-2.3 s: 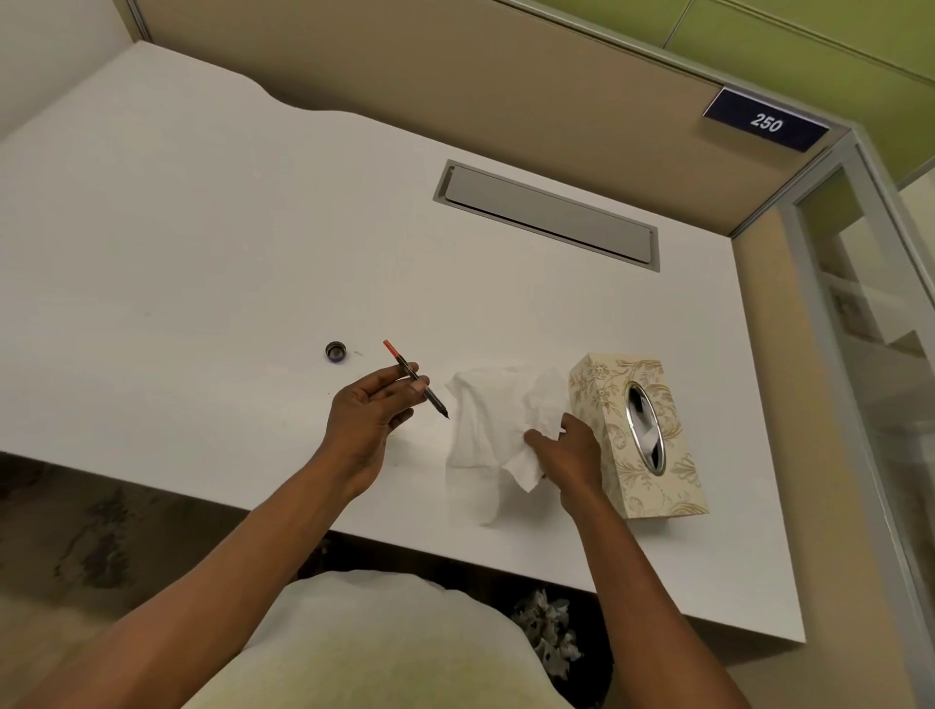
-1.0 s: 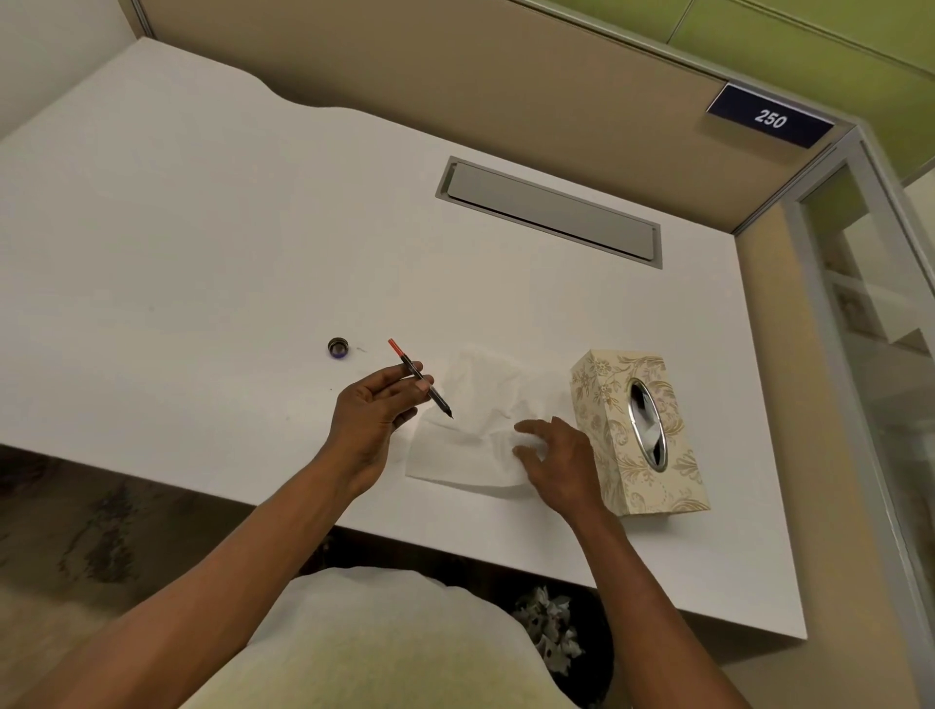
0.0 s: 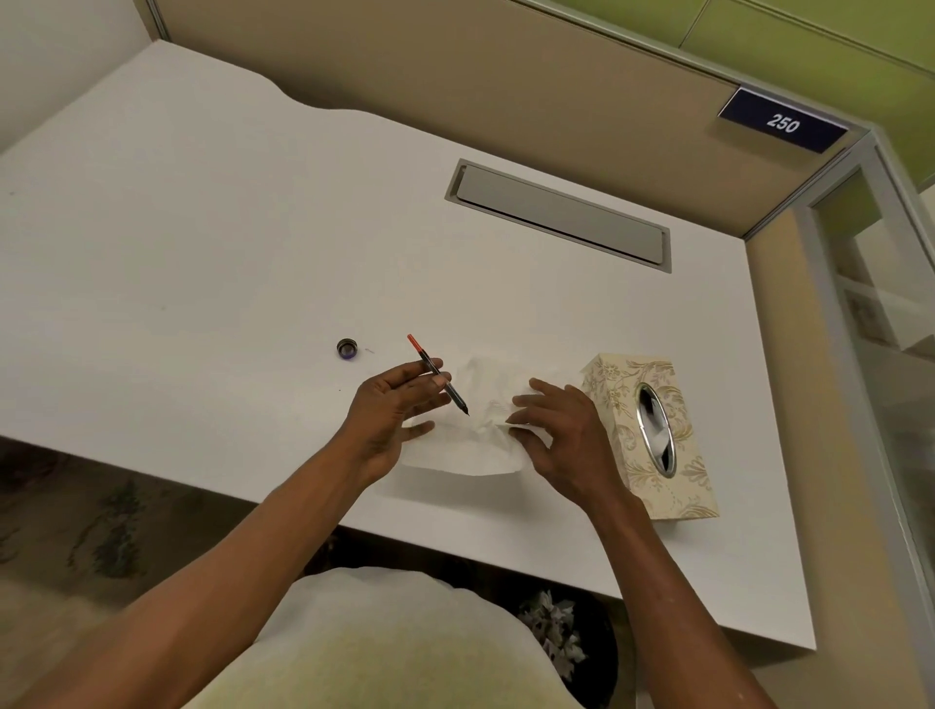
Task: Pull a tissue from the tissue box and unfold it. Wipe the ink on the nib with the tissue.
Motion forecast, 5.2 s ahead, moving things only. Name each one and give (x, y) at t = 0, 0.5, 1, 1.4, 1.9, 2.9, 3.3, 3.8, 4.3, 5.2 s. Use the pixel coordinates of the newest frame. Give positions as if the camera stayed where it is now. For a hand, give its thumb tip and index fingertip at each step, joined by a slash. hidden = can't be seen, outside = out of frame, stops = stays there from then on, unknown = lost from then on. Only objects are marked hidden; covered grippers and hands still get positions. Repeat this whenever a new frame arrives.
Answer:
white paper tissue: (479, 420) (479, 417) (478, 427) (491, 442) (472, 452) (483, 431) (474, 449) (466, 450) (470, 446) (480, 475)
black pen nib section with red-tipped ink cartridge: (438, 374) (447, 366) (435, 358) (421, 339) (427, 354) (430, 363) (446, 392) (455, 398) (458, 397) (479, 388)
left hand: (444, 383)/(445, 364) (452, 376)/(454, 358) (439, 369)/(440, 352) (426, 347)/(425, 330) (431, 361)/(433, 345) (434, 370)/(434, 353) (449, 399)/(450, 383) (459, 403)/(461, 389) (461, 401)/(465, 381) (485, 394)/(489, 369)
right hand: (516, 430)/(515, 420) (530, 421)/(527, 414) (551, 421)/(546, 413) (541, 415)/(547, 408) (502, 437)/(533, 424) (520, 439)/(530, 431) (501, 450)/(517, 415) (494, 460)/(487, 445) (482, 443)/(495, 433) (493, 434)/(495, 425)

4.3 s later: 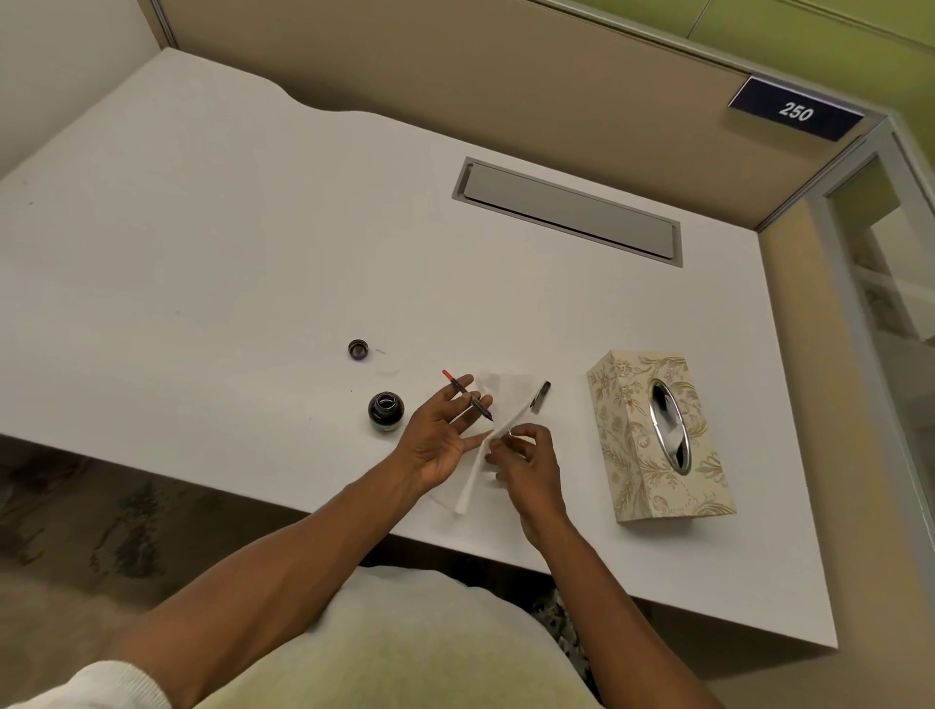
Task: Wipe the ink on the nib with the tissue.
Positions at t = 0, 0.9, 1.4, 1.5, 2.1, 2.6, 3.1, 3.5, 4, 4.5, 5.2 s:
white paper tissue: (482, 444) (492, 474) (490, 458) (479, 451) (479, 441) (468, 436) (463, 437) (479, 430) (477, 427) (477, 431) (487, 413)
black pen nib section with red-tipped ink cartridge: (469, 396) (490, 386) (473, 388) (465, 386) (453, 377) (454, 380) (452, 376) (458, 382) (457, 388) (458, 390) (443, 373)
left hand: (472, 400)/(476, 379) (496, 393)/(500, 368) (479, 394)/(480, 371) (471, 391)/(472, 369) (459, 385)/(457, 364) (461, 383)/(455, 369) (461, 384)/(453, 366) (465, 389)/(457, 373) (465, 392)/(452, 383) (471, 399)/(455, 390) (453, 378)/(440, 372)
right hand: (494, 442)/(507, 431) (505, 433)/(507, 423) (508, 416)/(504, 406) (500, 426)/(499, 400) (504, 406)/(501, 404) (504, 403)/(487, 408) (480, 428)/(484, 413) (498, 420)/(506, 410) (502, 421)/(499, 408) (486, 432)/(495, 412) (508, 422)/(508, 401)

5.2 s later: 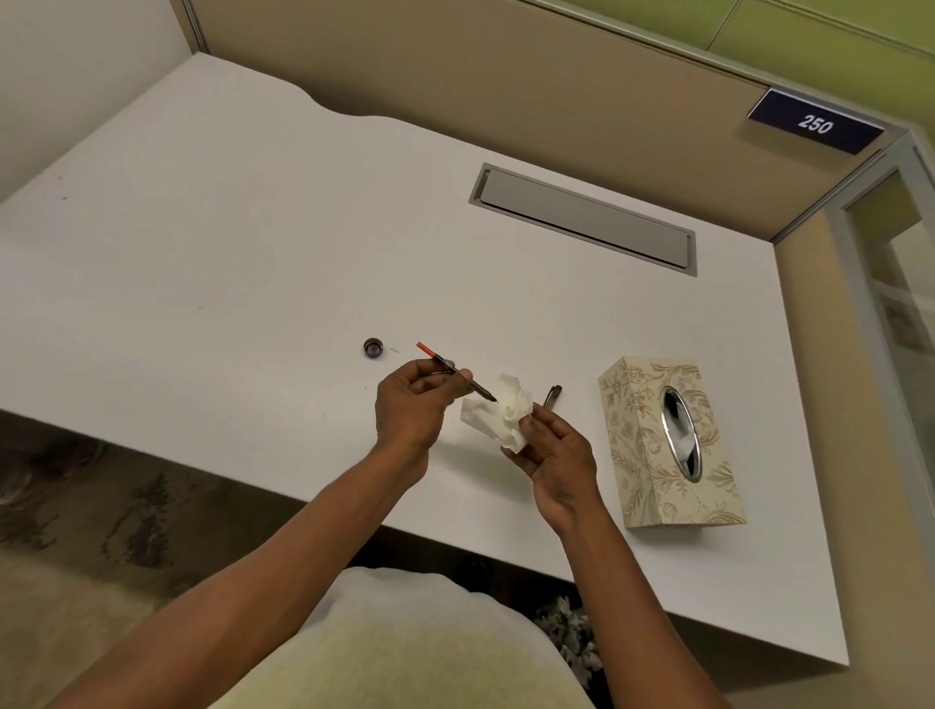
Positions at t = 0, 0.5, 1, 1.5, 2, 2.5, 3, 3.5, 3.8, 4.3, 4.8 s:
white paper tissue: (500, 414) (500, 419) (492, 438) (504, 437) (501, 428) (495, 443) (511, 439) (511, 422) (503, 427) (507, 425) (514, 422)
black pen nib section with red-tipped ink cartridge: (457, 373) (470, 389) (475, 393) (459, 375) (470, 392) (472, 393) (459, 381) (473, 395) (473, 394) (473, 392) (466, 384)
left hand: (468, 378)/(454, 372) (481, 393)/(467, 388) (485, 403)/(471, 394) (473, 378)/(455, 375) (481, 399)/(464, 393) (487, 405)/(468, 398) (472, 385)/(455, 381) (482, 398)/(466, 394) (485, 397)/(466, 392) (487, 398)/(467, 391) (478, 383)/(460, 384)
right hand: (520, 423)/(521, 403) (508, 431)/(515, 417) (498, 435)/(510, 421) (507, 438)/(511, 422) (508, 428)/(514, 423) (499, 435)/(499, 419) (514, 434)/(516, 419) (513, 421)/(513, 406) (504, 422)/(514, 426) (501, 427)/(506, 412) (506, 423)/(515, 410)

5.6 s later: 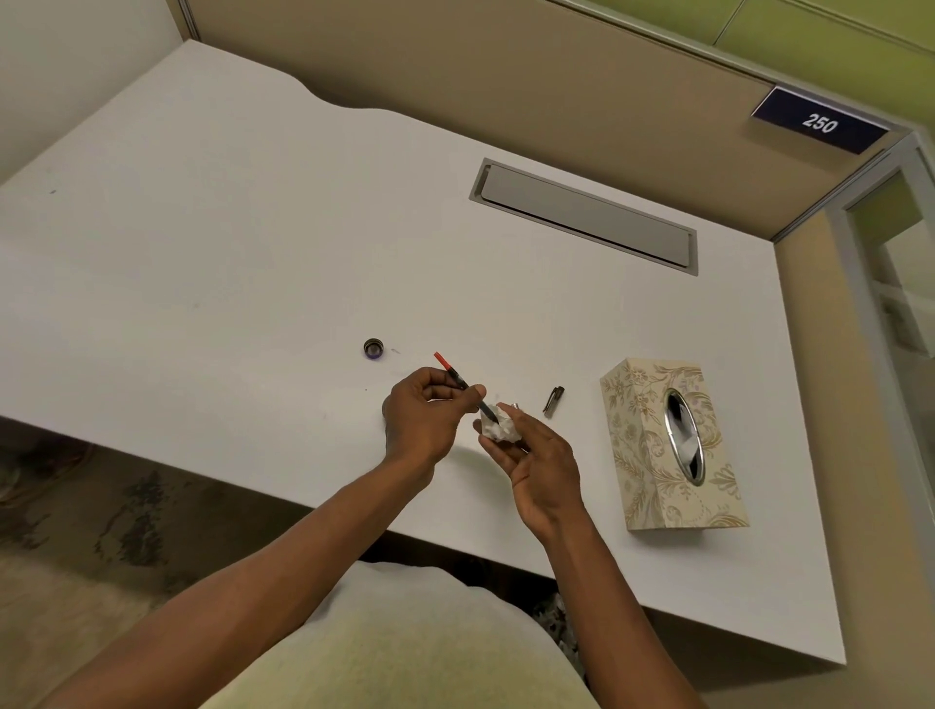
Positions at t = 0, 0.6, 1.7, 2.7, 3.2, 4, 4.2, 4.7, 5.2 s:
white paper tissue: (500, 425) (498, 435) (485, 431) (462, 431) (500, 446) (570, 502) (573, 516) (575, 537) (571, 547)
black pen nib section with red-tipped ink cartridge: (467, 389) (466, 389) (386, 365) (416, 395) (445, 404) (522, 456) (520, 462) (519, 479) (519, 495)
left hand: (483, 388)/(462, 391) (481, 388)/(460, 389) (396, 372)/(386, 362) (423, 398)/(414, 395) (454, 408)/(443, 403) (537, 457)/(518, 456) (536, 465)/(518, 463) (531, 480)/(516, 475) (530, 496)/(515, 493)
right hand: (513, 417)/(496, 411) (495, 428)/(500, 418) (486, 432)/(489, 419) (465, 434)/(467, 426) (503, 450)/(505, 437) (571, 507)/(582, 489) (572, 520)/(587, 508) (573, 546)/(589, 546) (570, 550)/(582, 545)

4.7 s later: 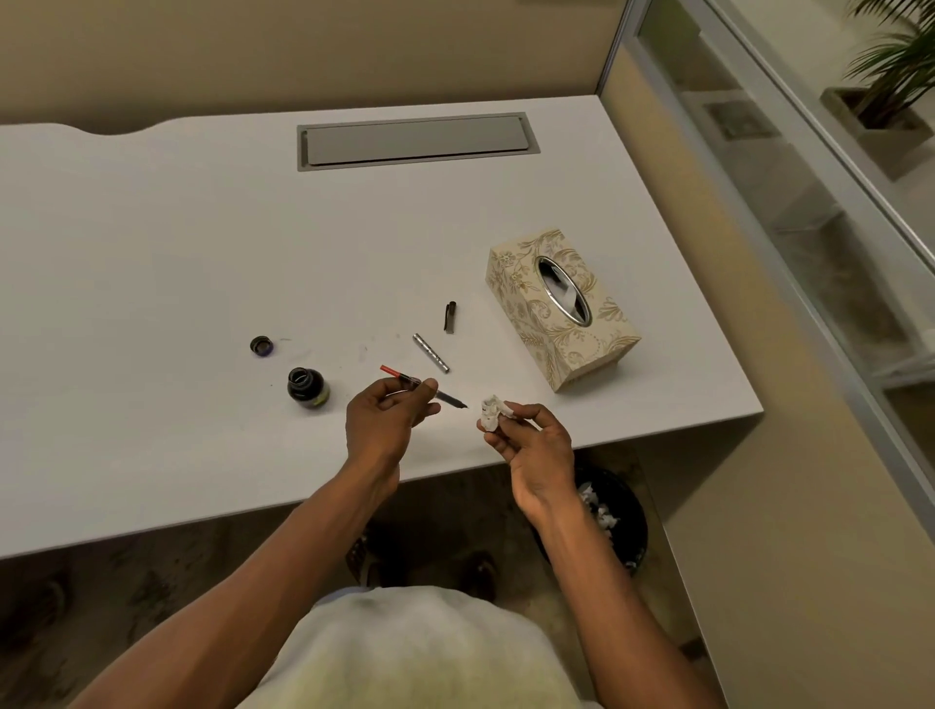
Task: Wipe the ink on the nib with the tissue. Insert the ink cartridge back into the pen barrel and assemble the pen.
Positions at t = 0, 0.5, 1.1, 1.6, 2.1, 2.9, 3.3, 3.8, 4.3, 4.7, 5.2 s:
white paper tissue: (492, 412) (491, 421) (508, 433) (504, 431) (496, 426) (470, 356) (452, 358) (429, 360) stops
black pen nib section with red-tipped ink cartridge: (424, 387) (430, 402) (414, 385) (414, 379) (409, 387) (404, 386) (398, 384) (395, 388) (403, 393) stops
silver pen barrel: (431, 352) (431, 352) (431, 352) (431, 352) (431, 352) (431, 352) (425, 351) (413, 335) (413, 327) (408, 323) (412, 330)
left hand: (431, 382)/(422, 387) (438, 397)/(429, 403) (415, 375)/(407, 375) (409, 377)/(415, 371) (409, 380)/(393, 382) (411, 391)/(398, 383) (405, 389)/(395, 381) (398, 397)/(391, 384) (403, 404)/(400, 387) stops
right hand: (496, 421)/(504, 412) (493, 424)/(498, 415) (511, 438)/(512, 422) (507, 435)/(507, 419) (506, 422)/(503, 413) (476, 355)/(452, 357) (424, 360)/(447, 357) (407, 344)/(414, 348) (408, 341)/(409, 341) (405, 338)/(406, 337) (408, 345)/(408, 346)

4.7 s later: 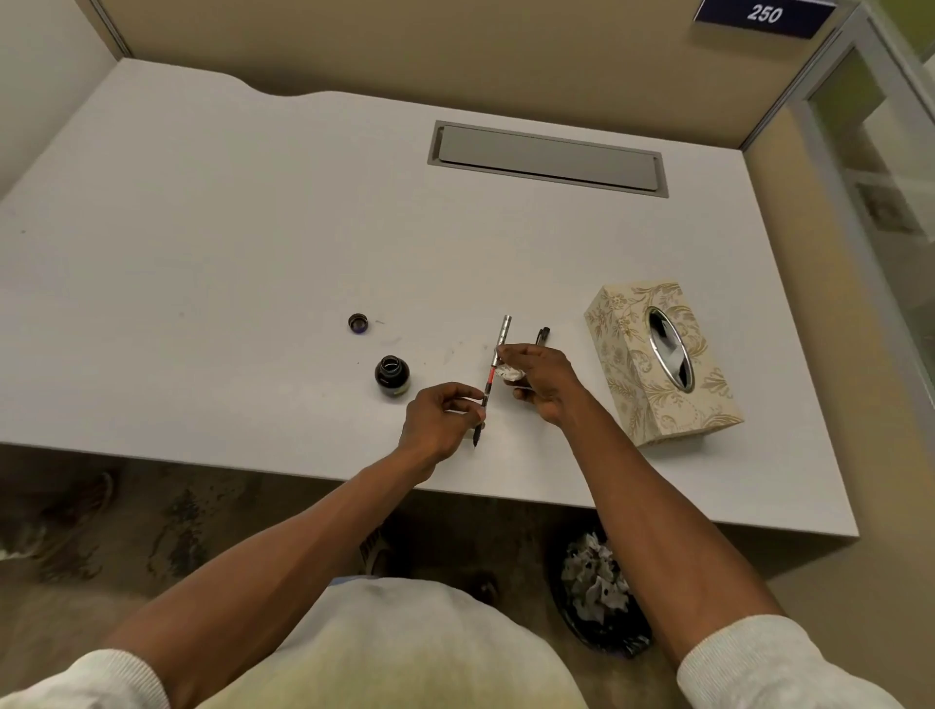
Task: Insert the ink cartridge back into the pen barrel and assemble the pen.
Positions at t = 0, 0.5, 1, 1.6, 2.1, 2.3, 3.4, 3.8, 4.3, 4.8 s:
white paper tissue: (511, 374) (512, 378) (511, 380) (511, 386) (528, 372) (530, 366) (524, 364) (509, 383) (505, 387) (504, 393)
black pen nib section with red-tipped ink cartridge: (484, 405) (480, 409) (479, 411) (476, 401) (473, 385) (470, 388) (472, 403) stops
silver pen barrel: (501, 339) (503, 346) (502, 349) (500, 354) (503, 352) (503, 351) (503, 357) (481, 379) stops
left hand: (482, 416)/(485, 400) (477, 419)/(481, 404) (478, 420)/(481, 406) (472, 408)/(476, 394) (467, 393)/(471, 379) (465, 396)/(469, 382) (467, 403)/(471, 390) (465, 401)/(465, 389) (464, 413)/(465, 395) (469, 414)/(465, 396)
right hand: (497, 353)/(498, 353) (498, 361)/(497, 362) (497, 360)/(496, 363) (496, 367)/(497, 368) (515, 353)/(512, 350) (515, 353)/(513, 346) (509, 345)/(506, 340) (487, 358)/(498, 353) (485, 368)/(495, 354) (479, 367)/(489, 354)

